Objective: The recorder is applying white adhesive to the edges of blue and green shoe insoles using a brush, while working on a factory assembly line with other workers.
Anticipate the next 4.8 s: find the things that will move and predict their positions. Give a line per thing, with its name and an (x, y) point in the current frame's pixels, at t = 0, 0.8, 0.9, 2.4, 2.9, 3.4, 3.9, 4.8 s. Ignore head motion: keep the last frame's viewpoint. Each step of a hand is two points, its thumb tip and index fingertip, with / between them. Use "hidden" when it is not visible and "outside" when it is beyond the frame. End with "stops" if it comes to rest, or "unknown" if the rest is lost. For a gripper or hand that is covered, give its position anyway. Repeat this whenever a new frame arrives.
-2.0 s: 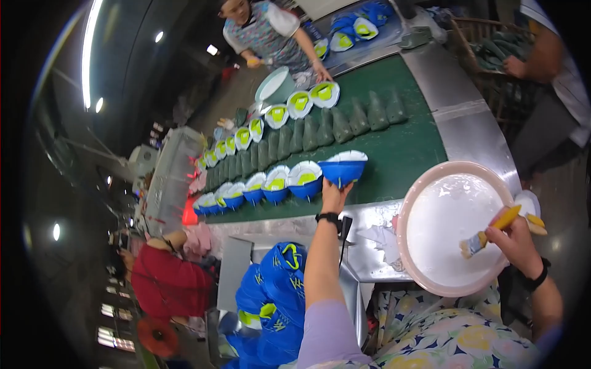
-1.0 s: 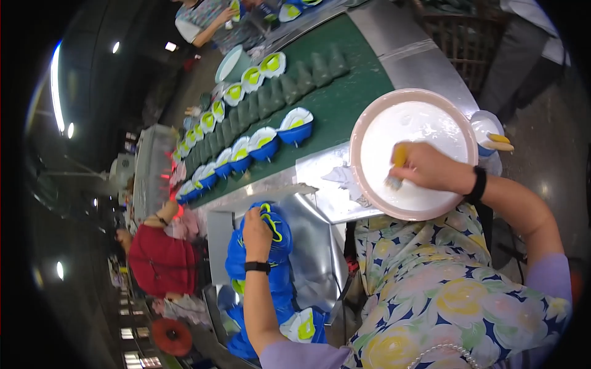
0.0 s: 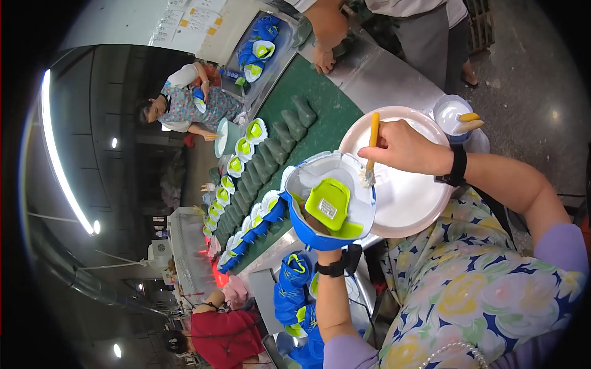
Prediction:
yellow-handled glue brush: (372, 149) (368, 191) (366, 200) (401, 149) (422, 143) (387, 185) (393, 190) (383, 125)
blue shoe upper with green tongue: (329, 201) (373, 234) (378, 236) (314, 184) (307, 175) stops
blue shoe upper with green tongue: hidden hidden hidden hidden (336, 279) (345, 282) (348, 249) (343, 195)
left hand: (299, 214)/(294, 195) (337, 205)/(358, 197) (337, 204)/(358, 197) (306, 192)/(303, 186) (288, 194)/(292, 189) (329, 283)/(322, 279) (347, 273)/(339, 262) (370, 37)/(330, 18)
right hand: (364, 155)/(375, 149) (370, 198)/(367, 186) (367, 211)/(364, 200) (397, 153)/(401, 150) (421, 143)/(425, 140) (386, 193)/(390, 182) (395, 199)/(395, 190) (379, 140)/(388, 129)

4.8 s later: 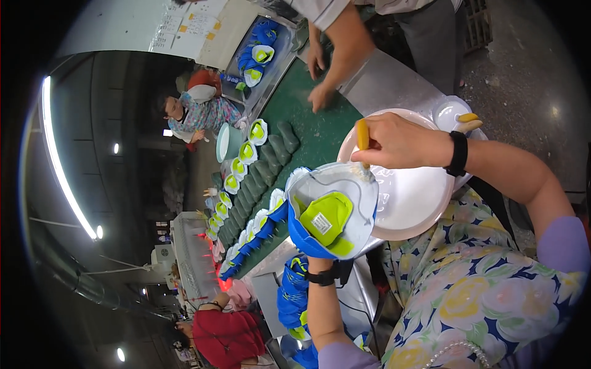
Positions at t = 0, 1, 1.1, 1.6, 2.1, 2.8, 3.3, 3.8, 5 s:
yellow-handled glue brush: (363, 148) (362, 213) (356, 217) (389, 168) (372, 155) (424, 143) (397, 181) (406, 151) (398, 146)
blue shoe upper with green tongue: (331, 210) (378, 241) (380, 242) (372, 226) (366, 215) (311, 164) stops
blue shoe upper with green tongue: hidden hidden hidden hidden (302, 260) (302, 260) (321, 263) (319, 238) (380, 170)
left hand: (355, 49)/(314, 30) (344, 217)/(359, 204) (349, 217)/(364, 204) (333, 216)/(348, 202) (330, 212)/(337, 191) (326, 176)/(314, 175) (329, 265)/(321, 262) (311, 245)/(306, 235) (368, 196)/(338, 186)
right hand: (357, 164)/(369, 151) (362, 226)/(357, 211) (360, 229)/(354, 214) (387, 176)/(392, 167) (377, 169)/(381, 158) (421, 144)/(424, 142) (396, 185)/(399, 178) (406, 158)/(405, 149) (393, 152)/(401, 148)

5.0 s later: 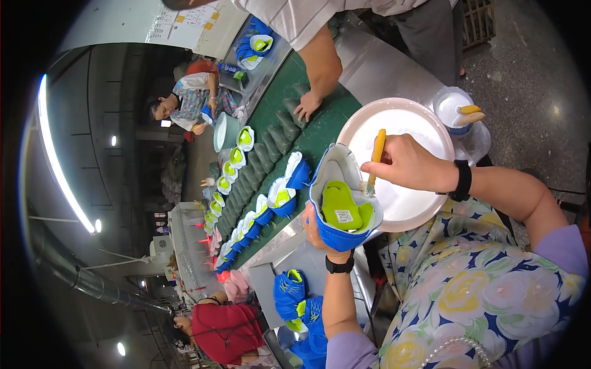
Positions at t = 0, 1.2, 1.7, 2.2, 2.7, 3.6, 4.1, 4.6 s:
yellow-handled glue brush: (376, 161) (354, 190) (361, 174) (351, 164) (411, 150) (404, 158) (377, 197) (353, 146)
blue shoe upper with green tongue: (344, 200) (367, 226) (357, 227) (358, 225) (306, 164) (292, 163) stops
blue shoe upper with green tongue: (290, 286) (290, 286) (290, 286) (290, 286) (290, 286) (293, 287) (330, 260) (334, 226)
left hand: (345, 210)/(314, 200) (352, 222)/(349, 196) (323, 220)/(331, 196) (329, 217)/(329, 191) (310, 174)/(307, 170) (301, 275)/(294, 272) (332, 259)/(325, 247) (304, 216)/(298, 198)
right hand: (369, 170)/(380, 163) (353, 203)/(354, 189) (368, 187)/(370, 176) (349, 176)/(353, 161) (408, 151)/(411, 147) (404, 160)/(404, 153) (379, 206)/(378, 194) (354, 160)/(354, 150)

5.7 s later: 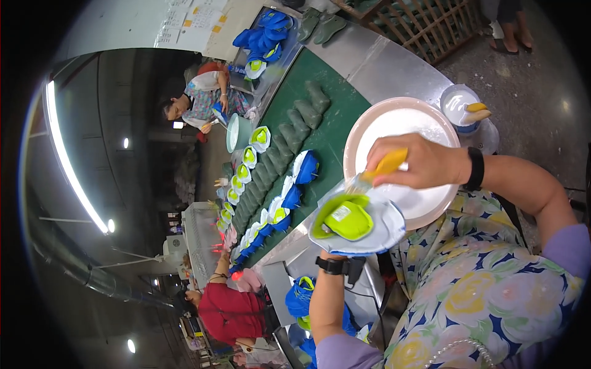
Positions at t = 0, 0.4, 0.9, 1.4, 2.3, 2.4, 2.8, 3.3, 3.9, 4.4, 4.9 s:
yellow-handled glue brush: (377, 170) (366, 191) (372, 159) (350, 156) (433, 131) (439, 133) (389, 162) (386, 142) (378, 138) (382, 153) (358, 192)
blue shoe upper with green tongue: (356, 220) (370, 219) (367, 221) (364, 216) (309, 163) stops
blue shoe upper with green tongue: (301, 295) (301, 295) (301, 295) (301, 295) (301, 295) (301, 295) (311, 280) (329, 230) hidden hidden (380, 218)
left hand: (322, 216)/(321, 201) (372, 218)/(382, 203) (333, 214)/(340, 196) (333, 208)/(338, 189) (308, 189)/(294, 187) (299, 227)/(283, 225) (310, 280)/(299, 273) (308, 241)/(305, 231) unknown
right hand: (377, 181)/(375, 166) (366, 202)/(367, 189) (375, 177)/(378, 164) (349, 172)/(354, 156) (430, 125)/(433, 124) (436, 127)/(439, 126) (386, 169)/(391, 164) (389, 152)/(393, 142) (371, 144)/(385, 141) (376, 161)/(386, 157) (356, 204)/(353, 190)

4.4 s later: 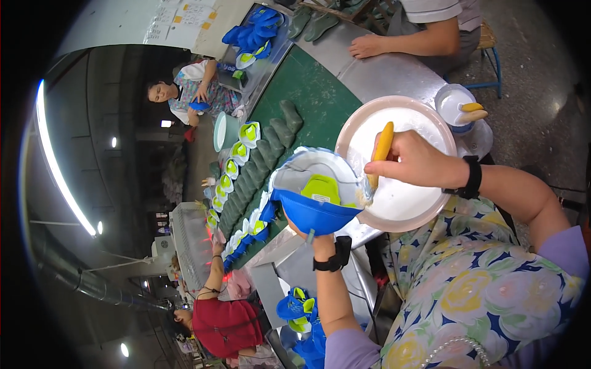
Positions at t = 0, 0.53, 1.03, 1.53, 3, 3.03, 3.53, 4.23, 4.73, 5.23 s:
yellow-handled glue brush: (378, 161) (352, 206) (381, 167) (376, 175) (426, 162) (422, 166) (373, 194) (342, 148) (372, 144) (372, 157)
blue shoe upper with green tongue: hidden (374, 228) (359, 228) (356, 229) (294, 156) stops
blue shoe upper with green tongue: hidden hidden hidden hidden (329, 312) (331, 309) (336, 242) (340, 215) (322, 193) (321, 195)
right hand: (371, 170)/(382, 165) (351, 218)/(347, 203) (378, 174)/(388, 167) (377, 195)/(380, 182) (424, 158)/(427, 155) (420, 161)/(422, 158) (374, 208)/(375, 195) (342, 156)/(347, 144) (363, 148)/(374, 145) (367, 165)/(374, 158)

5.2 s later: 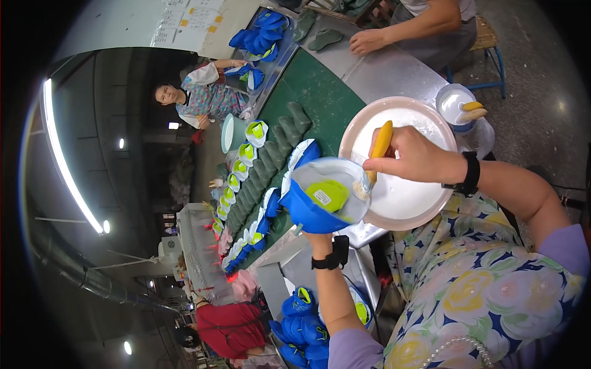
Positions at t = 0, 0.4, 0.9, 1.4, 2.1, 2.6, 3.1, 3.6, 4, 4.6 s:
yellow-handled glue brush: (375, 159) (360, 217) (378, 161) (393, 188) (412, 147) (438, 153) (442, 164) (397, 155) (396, 179) (367, 140)
blue shoe upper with green tongue: (326, 196) (382, 240) (370, 220) (359, 224) (310, 177) (313, 154) stops
blue shoe upper with green tongue: (298, 302) (298, 302) (298, 302) (298, 302) (298, 302) (298, 302) (302, 294) (311, 262) (312, 253) (348, 204)
left hand: (286, 213)/(284, 192) (335, 227)/(336, 203) (331, 218)/(339, 196) (321, 212)/(330, 192) (308, 187)/(307, 182) (324, 170)/(313, 169) (303, 304)/(296, 307) (316, 264)/(305, 255) (309, 252)/(302, 246) (314, 211)/(316, 205)
right hand: (370, 167)/(377, 160) (364, 230)/(360, 215) (377, 169)/(387, 163) (390, 191)/(386, 183) (410, 150)/(414, 146) (438, 148)/(439, 144) (443, 161)/(443, 156) (394, 162)/(398, 154) (397, 191)/(397, 180) (364, 153)/(373, 138)

